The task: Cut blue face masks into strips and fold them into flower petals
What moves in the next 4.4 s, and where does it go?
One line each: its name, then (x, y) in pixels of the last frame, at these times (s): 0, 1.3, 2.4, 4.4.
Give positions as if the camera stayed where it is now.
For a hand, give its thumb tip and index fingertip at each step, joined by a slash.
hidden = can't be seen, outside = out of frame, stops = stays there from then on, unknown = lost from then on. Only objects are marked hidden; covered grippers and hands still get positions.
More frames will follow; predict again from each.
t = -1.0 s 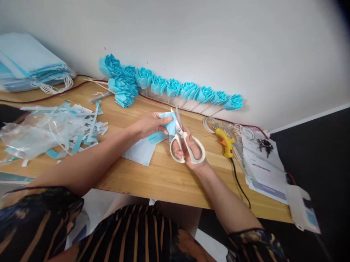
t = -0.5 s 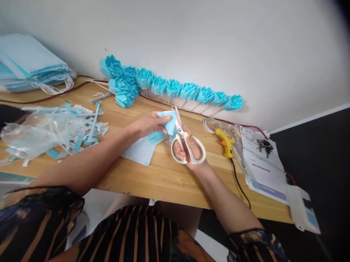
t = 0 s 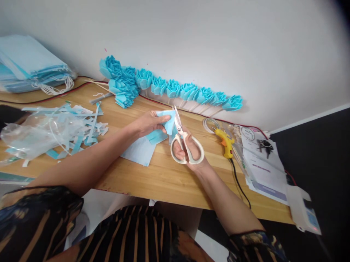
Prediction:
white-handled scissors: (183, 138) (202, 140) hidden (211, 146)
blue mask piece: (168, 121) (167, 122) (177, 128) (180, 128)
blue mask piece: (156, 137) (156, 137) (156, 137) (157, 119)
left hand: (172, 118)/(171, 123) (174, 113)/(171, 122) (177, 125)/(170, 129) (156, 122)/(153, 125)
right hand: (189, 134)/(177, 135) (202, 144)/(200, 136) (183, 120)/(181, 117) unknown

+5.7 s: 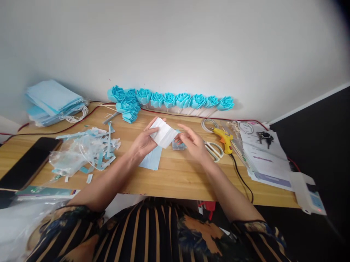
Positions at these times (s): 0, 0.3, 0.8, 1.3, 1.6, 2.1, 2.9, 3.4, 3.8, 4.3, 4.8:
blue mask piece: (164, 133) (165, 138) (163, 139) (168, 143) (168, 144) (170, 139) (172, 139) (170, 140) (174, 139) (173, 137) (173, 136)
left hand: (161, 128)/(161, 115) (163, 133)/(164, 120) (165, 135)/(163, 124) (169, 137)/(168, 129) (170, 138)/(169, 130) (169, 138)/(169, 137) (169, 138)/(168, 140) (170, 140)/(170, 140) (171, 138)/(168, 139) (171, 135)/(166, 137) (171, 134)/(167, 135)
right hand: (180, 135)/(176, 124) (180, 133)/(176, 119) (171, 137)/(168, 139) (173, 138)/(173, 139) (173, 138)/(172, 138) (176, 136)/(173, 130) (177, 135)/(174, 136) (174, 137)/(172, 138) (173, 142)/(171, 131) (177, 138)/(174, 128) (177, 139)/(174, 127)

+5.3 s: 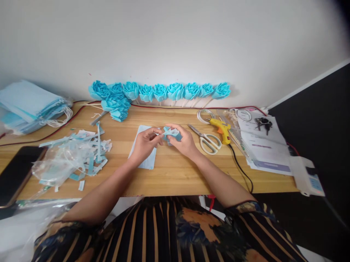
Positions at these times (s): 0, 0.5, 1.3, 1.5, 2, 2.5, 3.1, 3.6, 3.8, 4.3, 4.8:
blue mask piece: (170, 132) (165, 131) (165, 132) (162, 130) (170, 135) stops
left hand: (167, 136)/(163, 136) (162, 131)/(156, 131) (164, 132)/(161, 132) (160, 129)/(159, 131) (165, 137)/(166, 140) stops
right hand: (169, 137)/(164, 126) (170, 133)/(170, 134) (169, 133)/(167, 133) (168, 132)/(168, 134) (164, 138)/(164, 130) (172, 128)/(172, 130) stops

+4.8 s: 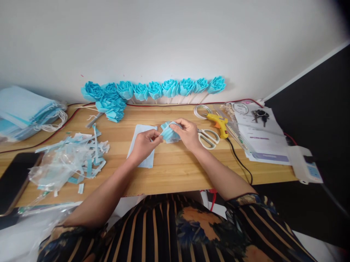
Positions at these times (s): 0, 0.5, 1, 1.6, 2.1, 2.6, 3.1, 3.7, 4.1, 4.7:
blue mask piece: (167, 132) (167, 134) (159, 131) (159, 129) (157, 128) (158, 128) (164, 133) (160, 130) (165, 124) (161, 127)
left hand: (162, 136)/(161, 140) (163, 136)/(161, 139) (159, 130)/(153, 134) (159, 129)/(156, 128) (159, 130)/(156, 131) (159, 130)/(155, 130) (165, 137)/(164, 141) (161, 132)/(162, 131) (166, 127)/(167, 126) (160, 125)/(161, 126)
right hand: (170, 125)/(170, 126) (160, 135)/(162, 132) (167, 131)/(163, 121) (164, 132)/(161, 123) (164, 130)/(163, 130) (166, 128)/(165, 127) (160, 135)/(162, 136) (162, 134)/(162, 119) (166, 129)/(166, 115) (169, 127)/(168, 113)

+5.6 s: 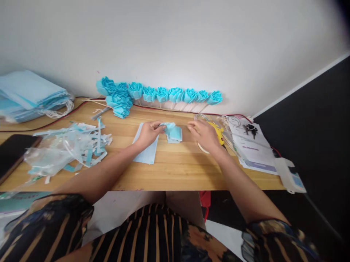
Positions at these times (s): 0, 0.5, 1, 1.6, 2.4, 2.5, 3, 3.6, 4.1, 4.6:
white-handled scissors: (201, 145) (197, 141) (203, 133) (193, 122) (182, 135) stops
blue mask piece: (168, 127) (168, 128) (168, 125) (157, 116) (150, 111) (151, 112) (153, 114) (157, 117) (160, 119) (160, 118)
left hand: (167, 126)/(166, 129) (166, 126)/(165, 130) (167, 124)/(164, 128) (158, 114)/(157, 115) (148, 113)/(147, 111) (148, 113)/(148, 111) (151, 114)/(151, 113) (157, 116)/(157, 115) stops
right hand: (189, 128)/(187, 127) (204, 146)/(198, 138) (205, 130)/(196, 126) (198, 115)/(184, 119) (184, 131)/(171, 135) (183, 131)/(170, 135) (181, 133)/(169, 137) (180, 135)/(169, 137) (184, 131)/(170, 134) (184, 130)/(169, 134)

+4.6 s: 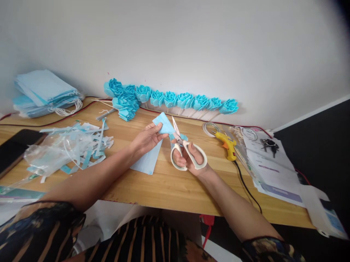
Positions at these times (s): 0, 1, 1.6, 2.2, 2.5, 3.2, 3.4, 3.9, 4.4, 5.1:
blue mask piece: (164, 124) (162, 124) (160, 124) (163, 128) (165, 130) (165, 130) (165, 129) (164, 129) (163, 128) (167, 135)
left hand: (164, 124)/(163, 124) (166, 123)/(163, 124) (167, 127)/(163, 126) (171, 132)/(169, 130) (173, 134)/(170, 132) (173, 133)/(171, 132) (172, 133)/(171, 132) (169, 127)/(169, 131) (168, 126)/(167, 131) (175, 136)/(172, 141)
right hand: (190, 142)/(172, 144) (186, 141)/(169, 144) (185, 142)/(170, 138) (184, 143)/(170, 138) (184, 144)/(170, 137) (183, 144)/(170, 135) (183, 144)/(170, 134) (182, 144)/(171, 135) (183, 144)/(168, 141) (185, 142)/(172, 144)

